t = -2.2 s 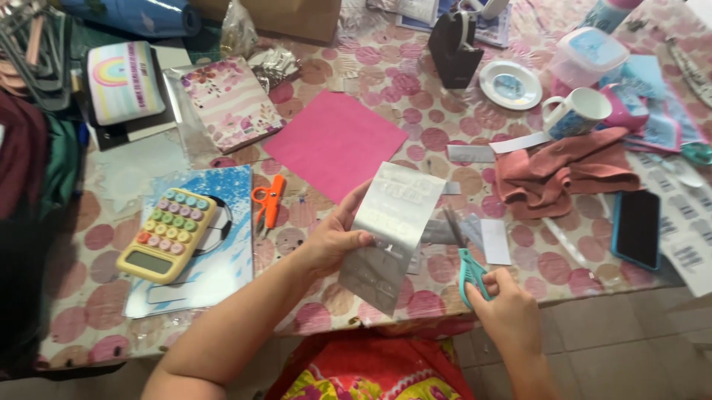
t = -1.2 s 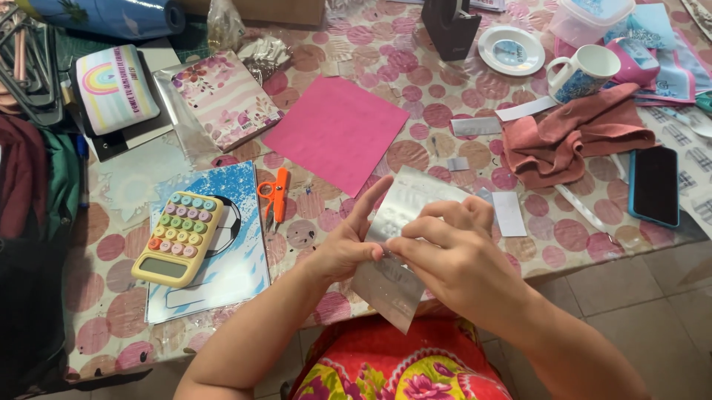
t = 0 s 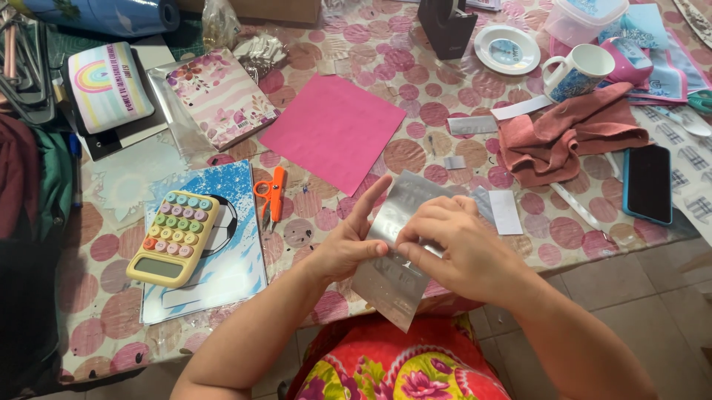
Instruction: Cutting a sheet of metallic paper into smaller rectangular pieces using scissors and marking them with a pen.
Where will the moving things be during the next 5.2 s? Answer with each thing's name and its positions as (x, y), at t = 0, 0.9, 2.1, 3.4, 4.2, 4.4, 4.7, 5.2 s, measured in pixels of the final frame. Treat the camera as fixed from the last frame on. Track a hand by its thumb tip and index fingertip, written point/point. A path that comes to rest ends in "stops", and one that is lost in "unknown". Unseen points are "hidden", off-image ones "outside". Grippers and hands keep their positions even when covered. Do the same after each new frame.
large silver metallic sheet: (403, 249) (403, 258) (388, 235) stops
left hand: (387, 248)/(388, 180) (390, 252)/(387, 185) (379, 246)/(378, 220) (373, 267)/(382, 253) (374, 255)/(387, 250) stops
right hand: (399, 248)/(404, 252) (412, 233)/(406, 238) (400, 244)/(404, 243) (397, 241)/(405, 244) (402, 238)/(403, 238) (399, 240)/(401, 241) stops

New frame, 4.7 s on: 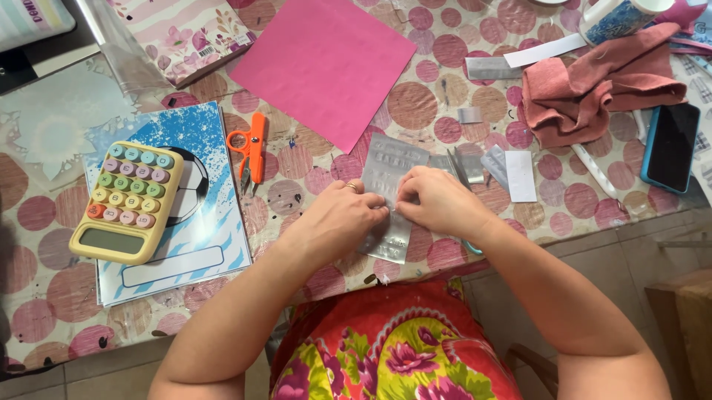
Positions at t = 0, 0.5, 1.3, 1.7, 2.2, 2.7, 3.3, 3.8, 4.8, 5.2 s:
white pen-like craft tool with hooked tip: (596, 171) (596, 171) (596, 171) (596, 171) (596, 171) (587, 171) (476, 230) stops
right hand: (398, 207)/(402, 209) (398, 205)/(404, 210) (405, 198)/(407, 202) (408, 205)/(407, 201) (454, 190)/(451, 183) (595, 198)/(604, 188) (429, 213)/(438, 210) stops

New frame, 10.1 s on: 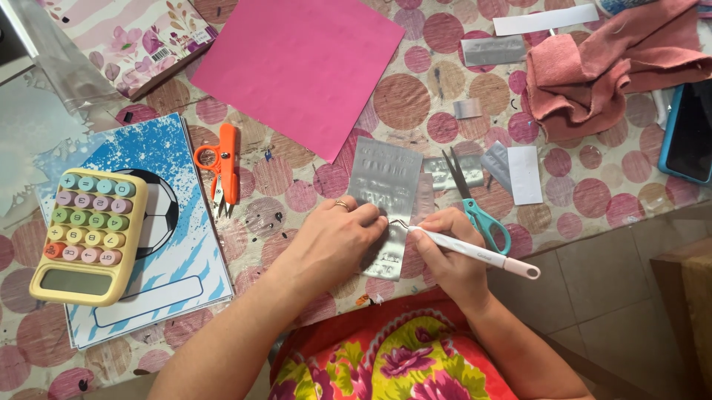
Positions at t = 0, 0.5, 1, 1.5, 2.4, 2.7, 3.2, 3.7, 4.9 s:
large silver metallic sheet: (383, 208) (381, 213) (381, 226) (379, 236) stops
teal-handled scissors: (472, 207) (472, 207) (472, 207) (472, 207) (463, 212) (485, 203) (563, 170) (610, 185) (640, 218)
white pen-like craft tool with hooked tip: (471, 250) (473, 264) (460, 278) (534, 309) (587, 228) stops
white-backed rectangular paper piece: (525, 174) (525, 174) (525, 174) (525, 174) (525, 174) (525, 174) (525, 174) (525, 174) (486, 61)
left hand: (364, 247)/(383, 226) (367, 251)/(382, 234) (367, 241)/(369, 239) (364, 226)/(392, 206) (361, 214)/(348, 162) (364, 217)/(352, 162) (368, 237)/(375, 178) (390, 244)/(402, 208) (392, 238)/(400, 203)
right hand: (420, 229)/(430, 230) (422, 239)/(433, 237) (418, 233)/(424, 232) (486, 240)/(503, 227) (473, 242)/(487, 235) (497, 231)/(503, 220) (558, 204)/(575, 187) (607, 211)/(626, 200) (518, 68)/(507, 59)

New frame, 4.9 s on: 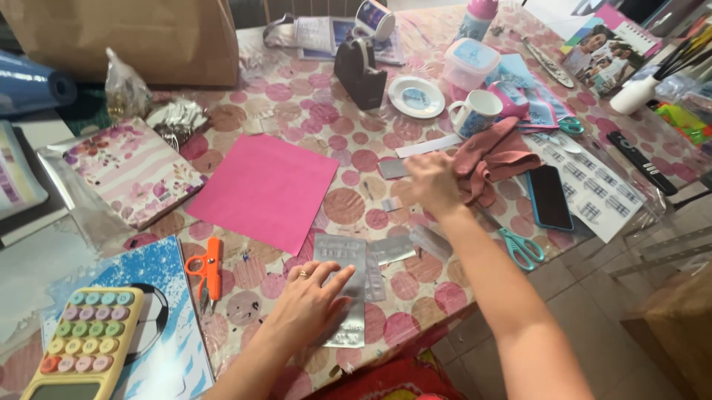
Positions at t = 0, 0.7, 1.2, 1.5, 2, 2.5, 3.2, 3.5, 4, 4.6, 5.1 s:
large silver metallic sheet: (339, 290) (339, 290) (339, 290) (339, 290) (339, 290) (339, 290) (339, 290) (339, 290) (339, 290) (343, 289) (376, 249)
small silver metallic piece: (392, 249) (392, 249) (386, 257) (386, 256) (396, 244) (390, 172) (395, 173) stops
small silver metallic piece: (375, 279) (375, 279) (375, 279) (375, 279) (375, 279) (375, 279) (373, 286) (399, 182) (402, 166) stops
left hand: (349, 297)/(351, 268) (348, 303)/(353, 271) (348, 307)/(354, 274) (351, 303)/(353, 272) (349, 303)/(353, 272) (348, 307)/(350, 273) (336, 304)/(336, 261) (335, 304)/(335, 262) (341, 319)/(337, 267) (341, 332)/(340, 275) (348, 297)/(346, 260)
right hand: (415, 170)/(406, 165) (427, 253)/(428, 227) (397, 272)/(385, 238) (399, 267)/(389, 245) (400, 235)/(392, 229) (391, 173)/(383, 162) (374, 289)/(366, 245) (403, 186)/(401, 164) (380, 194)/(382, 179) (356, 244)/(352, 238) (425, 238)/(425, 233)

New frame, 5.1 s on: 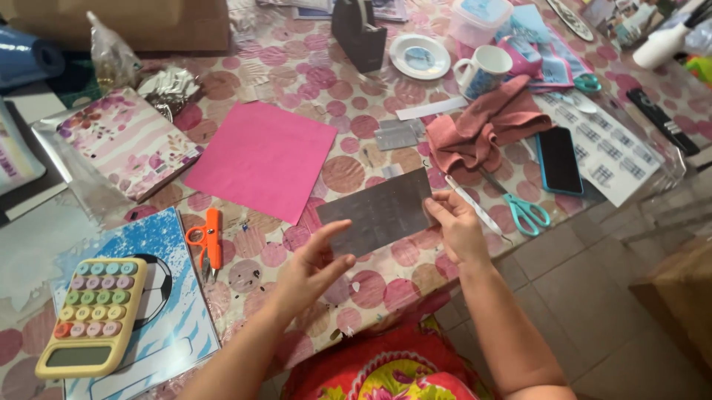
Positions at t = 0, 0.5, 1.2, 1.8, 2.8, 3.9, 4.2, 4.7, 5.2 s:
large silver metallic sheet: (376, 214) (359, 220) (355, 213) (359, 219) (375, 240) (358, 215) (352, 208) (367, 222) (375, 232)
teal-handled scissors: (511, 200) (512, 201) (452, 281) (431, 268) (438, 273) (434, 264) (424, 279) (412, 275) (416, 273)
left hand: (350, 263)/(345, 227) (334, 244)/(338, 217) (331, 246)/(333, 218) (334, 250)/(338, 222) (348, 263)/(356, 235) (337, 250)/(339, 220) (333, 246)/(332, 215) (344, 257)/(347, 226) (353, 264)/(357, 232)
right hand: (428, 203)/(428, 198) (518, 216)/(526, 206) (452, 294)/(448, 284) (426, 292)/(419, 299) (419, 285)/(420, 295) (442, 274)/(417, 298) (428, 291)/(409, 306) (405, 299)/(406, 311) (405, 296)/(407, 308)

